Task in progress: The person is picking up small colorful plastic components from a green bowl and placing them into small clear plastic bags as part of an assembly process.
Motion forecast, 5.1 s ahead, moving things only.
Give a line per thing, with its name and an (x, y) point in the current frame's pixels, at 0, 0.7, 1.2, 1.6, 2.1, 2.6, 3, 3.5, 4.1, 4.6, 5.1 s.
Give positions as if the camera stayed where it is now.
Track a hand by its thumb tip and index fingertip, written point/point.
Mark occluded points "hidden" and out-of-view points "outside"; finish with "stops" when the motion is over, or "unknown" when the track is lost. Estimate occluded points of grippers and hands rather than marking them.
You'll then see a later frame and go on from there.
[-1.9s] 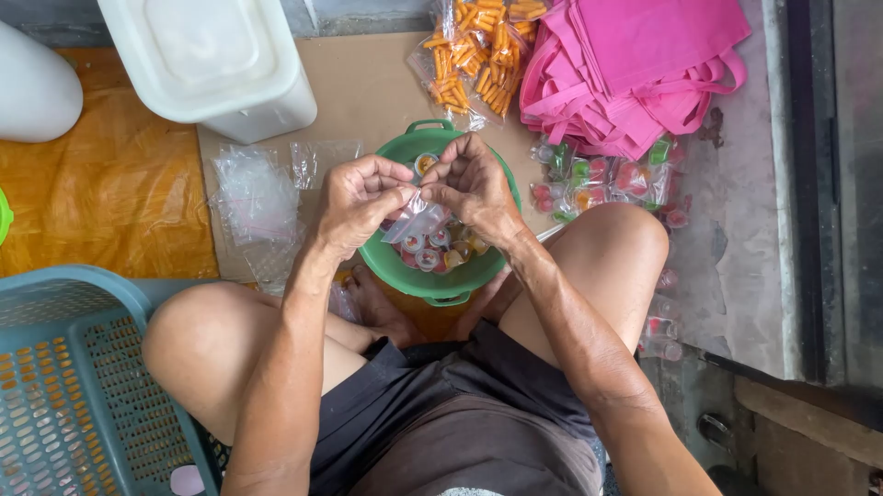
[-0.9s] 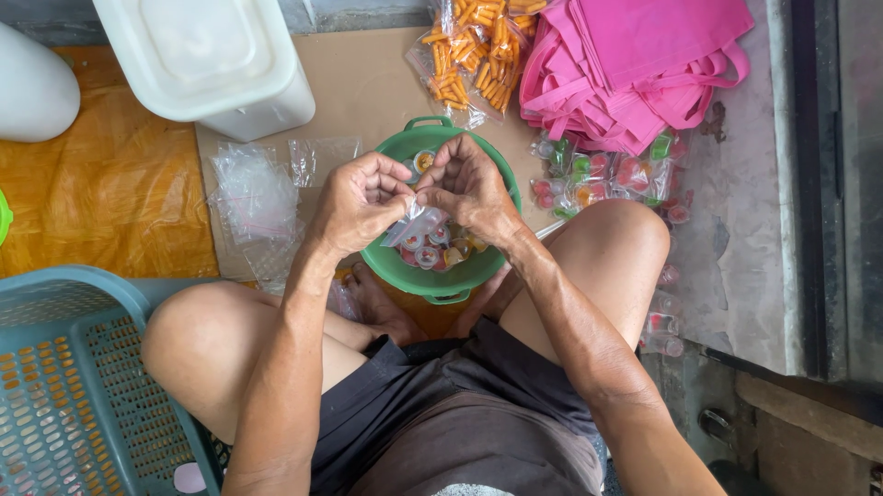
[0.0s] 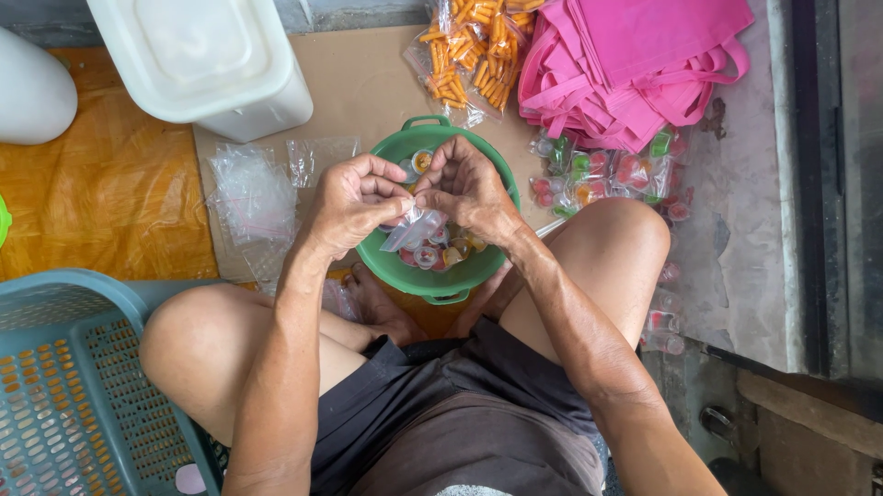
clear zip bag with red jelly cups: (415, 229) (411, 230) (406, 219) (409, 216) (443, 199) (447, 196) (484, 166) (615, 127) (680, 156) (679, 149) (679, 141)
left hand: (403, 206)/(402, 180) (402, 210)/(400, 176) (365, 176)/(367, 150) (401, 187)/(399, 158) (440, 216)/(421, 167) (417, 167)/(422, 182) (497, 194)/(473, 172) (518, 184)/(488, 140) (412, 147)/(386, 130) (259, 124)/(260, 125) (309, 210)/(278, 213)
right hand: (418, 202)/(430, 168) (413, 205)/(425, 177) (421, 197)/(435, 171) (418, 197)/(436, 172) (472, 150)/(480, 147) (456, 159)/(458, 157) (498, 142)/(495, 153) (652, 125)/(644, 131) (671, 154)/(662, 160) (634, 90)/(627, 80) (501, 158)/(508, 114)

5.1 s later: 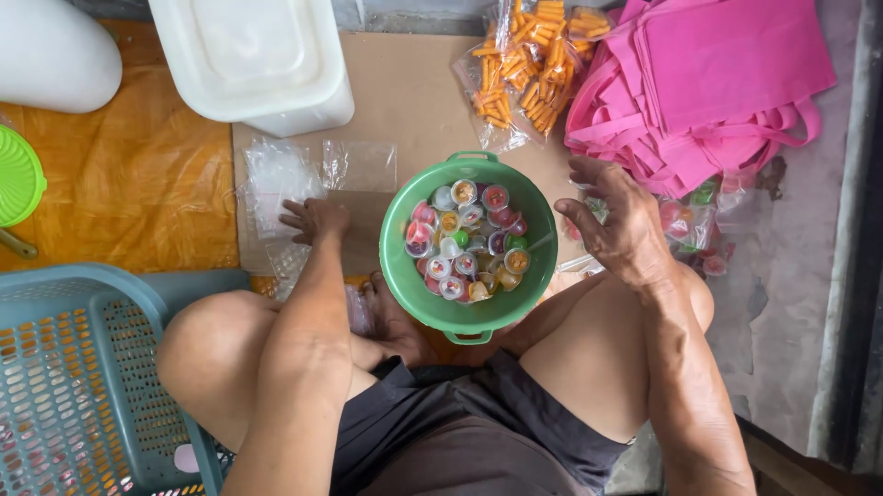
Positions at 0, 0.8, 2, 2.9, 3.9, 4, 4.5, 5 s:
clear zip bag for white and orange jelly cups: (280, 179) (300, 134) (404, 205) (375, 202) (398, 223) (396, 220) (395, 222) (384, 211)
white jelly cup: hidden hidden hidden (454, 249) (449, 212) (447, 212) (425, 219) (411, 218)
left hand: (339, 206)/(307, 204) (298, 137)/(252, 143) (434, 218)/(435, 215) (400, 204)/(412, 207) (460, 245)/(440, 199) (450, 235)/(432, 193) (439, 229)/(420, 189) (414, 212)/(398, 178)
right hand: (558, 203)/(573, 158) (566, 212)/(577, 170) (455, 226)/(455, 211) (455, 263)/(460, 265) (457, 229)/(466, 219) (457, 231)/(462, 224) (458, 239)/(440, 231) (452, 242)/(445, 224)

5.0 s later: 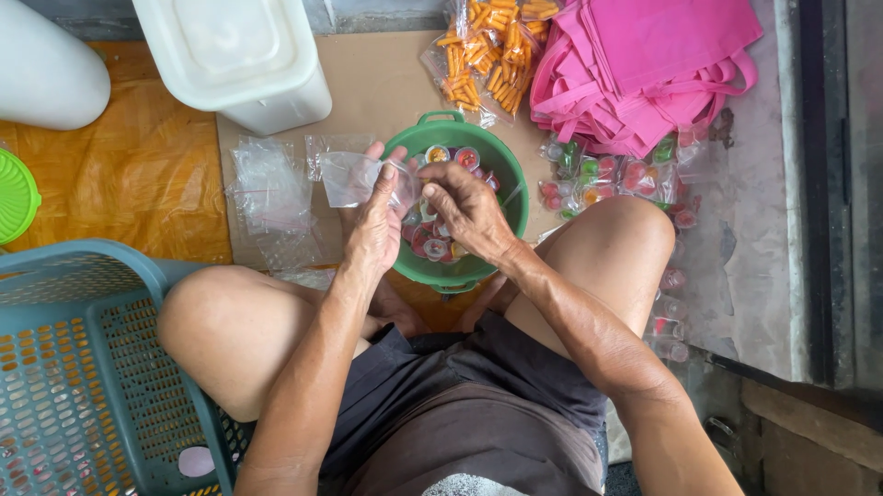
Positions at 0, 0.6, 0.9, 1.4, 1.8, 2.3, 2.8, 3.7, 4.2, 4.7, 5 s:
clear zip bag for white and orange jelly cups: (366, 180) (367, 176) (366, 177) (380, 179) (386, 169) (399, 158) (393, 165) (385, 168) (378, 171) (390, 173) (386, 175)
white jelly cup: (390, 180) (388, 176) (390, 178) (388, 169) (390, 160) (401, 141) (381, 150) (373, 152) (362, 156) (370, 165) (368, 164)
white jelly cup: hidden hidden (431, 195) (412, 192) (409, 202) (407, 175) (377, 172) (366, 175) (359, 181) (370, 189) (368, 189)
orange jelly cup: hidden hidden hidden hidden hidden hidden hidden hidden (443, 185) (422, 168) (415, 175)
left hand: (392, 170)/(375, 147) (369, 161)/(373, 143) (379, 165)/(377, 146) (390, 171)/(391, 152) (401, 171)/(401, 148) (388, 168)/(384, 154) (387, 165)/(387, 160) (409, 168)/(374, 154) (398, 161)/(361, 167) (413, 174)/(373, 169) (419, 177)/(374, 165)
right hand: (430, 194)/(422, 178) (438, 246)/(420, 243) (450, 196)/(438, 183) (422, 190)/(413, 178) (417, 206)/(403, 200) (422, 197)/(416, 188) (431, 204)/(411, 205) (442, 258)/(442, 239) (439, 200)/(456, 179) (427, 183)/(434, 177) (428, 187)/(431, 180)

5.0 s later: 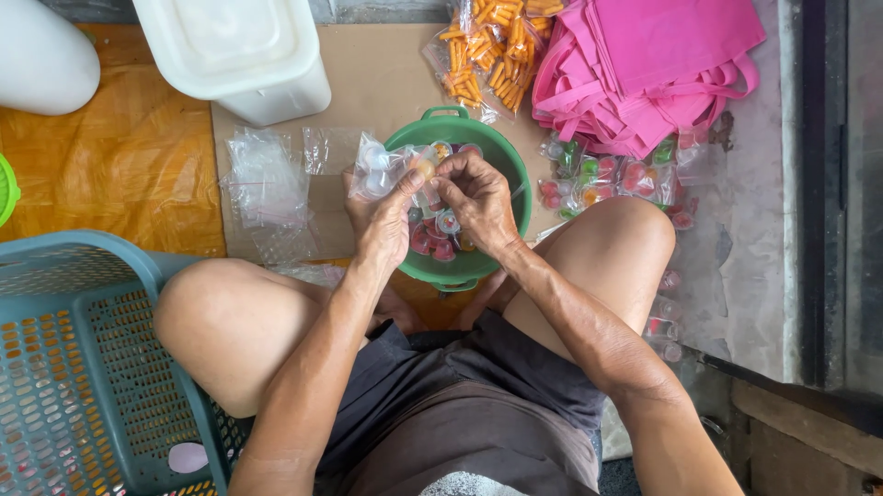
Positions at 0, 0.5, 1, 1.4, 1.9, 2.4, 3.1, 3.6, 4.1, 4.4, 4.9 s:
clear zip bag for white and orange jelly cups: (392, 169) (392, 169) (383, 164) (388, 166) (400, 167) (397, 169) (407, 171) (438, 191) (437, 191) (442, 190) (435, 186)
white jelly cup: (374, 157) (375, 153) (362, 151) (368, 155) (384, 156) (379, 157) (380, 161) (419, 216) (419, 218) (428, 214) hidden
white jelly cup: (373, 183) (372, 179) (361, 175) (368, 177) (383, 180) (380, 182) (382, 185) (438, 220) (439, 218) (449, 212) hidden
orange jelly cup: (421, 169) (411, 169) (393, 158) (399, 162) (412, 168) (407, 165) (407, 164) hidden hidden hidden hidden
orange jelly cup: hidden hidden (466, 238) (460, 213) (450, 177) (430, 184) (426, 182) (451, 195) (446, 194) (449, 192) (442, 188)
left hand: (426, 172)/(379, 158) (416, 166)/(383, 152) (405, 162)/(373, 154) (415, 164)/(378, 155) (425, 169)/(388, 154) (422, 177)/(391, 158) (418, 172)/(394, 147) (442, 190)/(436, 174) (437, 173)/(436, 183) (434, 169)/(437, 178) (421, 165)/(428, 176)
right hand: (434, 183)/(438, 175) (436, 185)/(431, 181) (451, 189)/(445, 174) (472, 228)/(473, 231) (438, 183)/(465, 168) (434, 181)/(434, 173) (463, 173)/(439, 171) (459, 161)/(468, 179) (466, 171)/(474, 157) (467, 160)/(479, 149) (469, 158)/(483, 147)

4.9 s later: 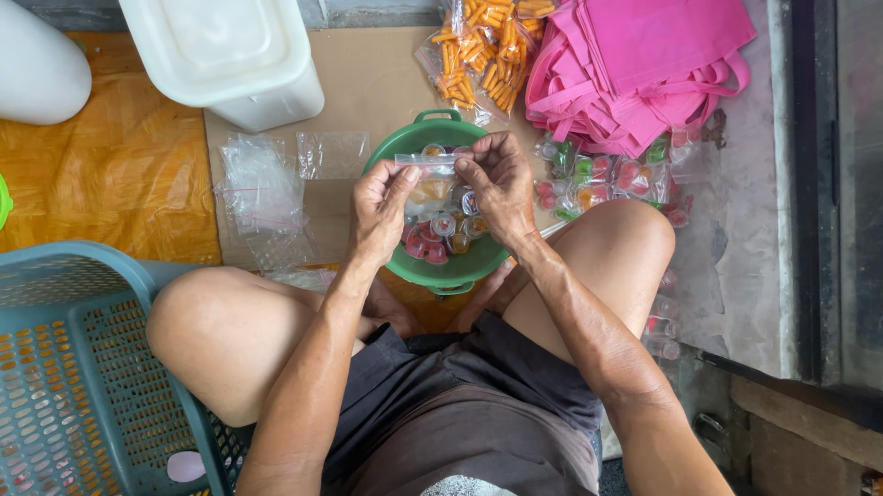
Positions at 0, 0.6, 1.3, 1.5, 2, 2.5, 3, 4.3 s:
clear zip bag for white and orange jelly cups: (428, 189) (428, 190) (432, 193) (433, 193) (432, 197) (417, 192) (420, 195) (737, 120)
orange jelly cup: (435, 190) (437, 191) hidden hidden hidden (427, 195) (431, 198) (730, 137)
left hand: (413, 167)/(421, 178) (414, 170)/(421, 181) (426, 175)/(428, 190) (425, 174)/(429, 188) (436, 186)/(413, 155) (415, 177)/(397, 149) (414, 178)/(391, 148) (382, 158)/(373, 150)
right hand: (461, 160)/(474, 149) (455, 163)/(473, 149) (443, 174)/(460, 153) (443, 173)/(461, 152) (443, 180)/(463, 159) (472, 161)/(492, 135) (441, 175)/(437, 185) (782, 155)/(769, 151)

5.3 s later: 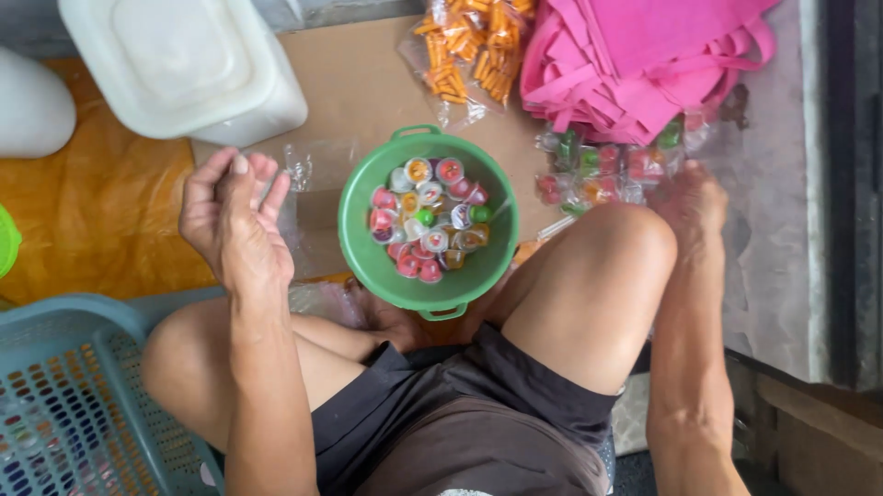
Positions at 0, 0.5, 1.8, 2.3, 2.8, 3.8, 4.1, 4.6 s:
small clear zip bag: hidden hidden (232, 202) (214, 177) (321, 171) (336, 189) (351, 200) (337, 198)
white jelly cup: hidden hidden hidden hidden hidden (410, 183) (394, 194) (359, 192)
left hand: (237, 160)/(225, 154) (261, 127)/(226, 116) (235, 229)/(215, 244) (187, 163)/(189, 166) (359, 203)/(340, 183) (376, 197)/(371, 194) (399, 205)/(388, 188) (383, 199)/(371, 174)
right hand: (694, 164)/(698, 163) (512, 143)/(514, 115) (505, 203)/(508, 168) (446, 205)/(445, 191) (397, 206)/(409, 216) (426, 192)/(428, 184) (417, 199)/(408, 193) (390, 189)/(378, 199)

